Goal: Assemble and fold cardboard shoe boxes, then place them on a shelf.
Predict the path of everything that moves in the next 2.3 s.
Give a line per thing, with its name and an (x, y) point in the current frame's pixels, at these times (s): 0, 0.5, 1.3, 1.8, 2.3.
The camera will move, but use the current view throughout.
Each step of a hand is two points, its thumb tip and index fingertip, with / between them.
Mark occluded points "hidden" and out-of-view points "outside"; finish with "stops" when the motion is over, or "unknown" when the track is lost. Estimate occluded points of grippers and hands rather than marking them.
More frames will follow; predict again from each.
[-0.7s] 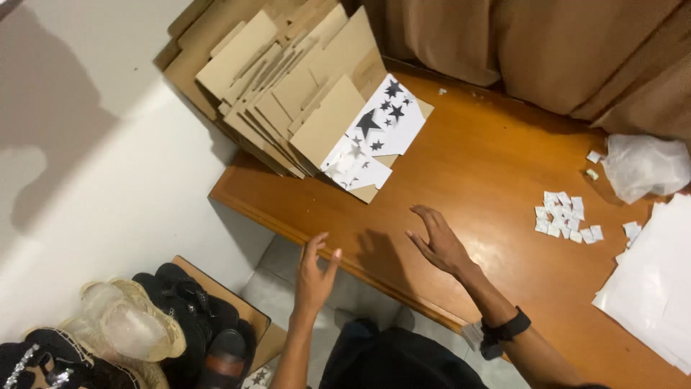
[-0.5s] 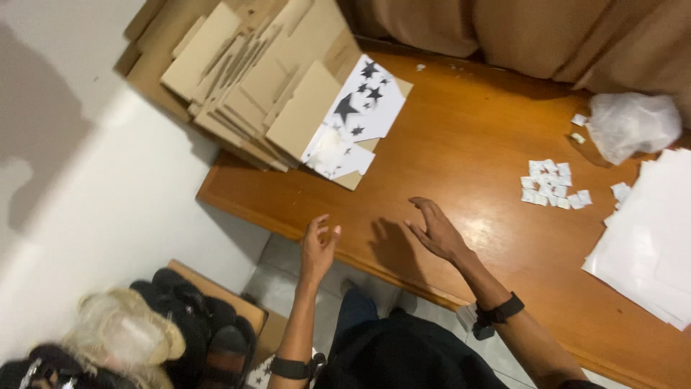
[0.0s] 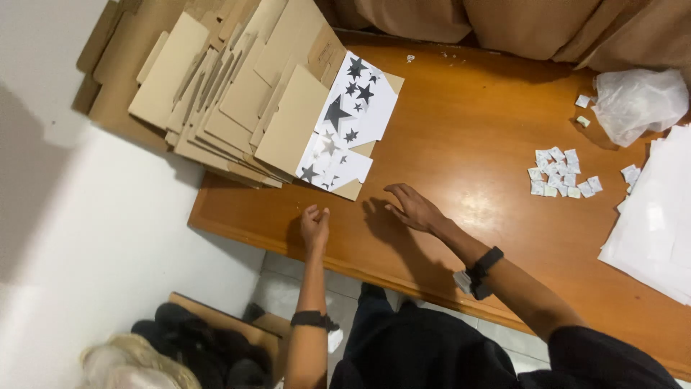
flat cardboard shoe box with black stars on white: (333, 124) (333, 124) (342, 128) (385, 167) (496, 199)
left hand: (327, 209)/(316, 204) (324, 189)/(322, 190) (340, 191)/(339, 191) (346, 183)/(348, 169) (500, 265)/(481, 221)
right hand: (387, 207)/(387, 188) (368, 181)/(370, 166) (371, 193)/(374, 180) (447, 189)/(438, 164) (551, 299)/(563, 272)

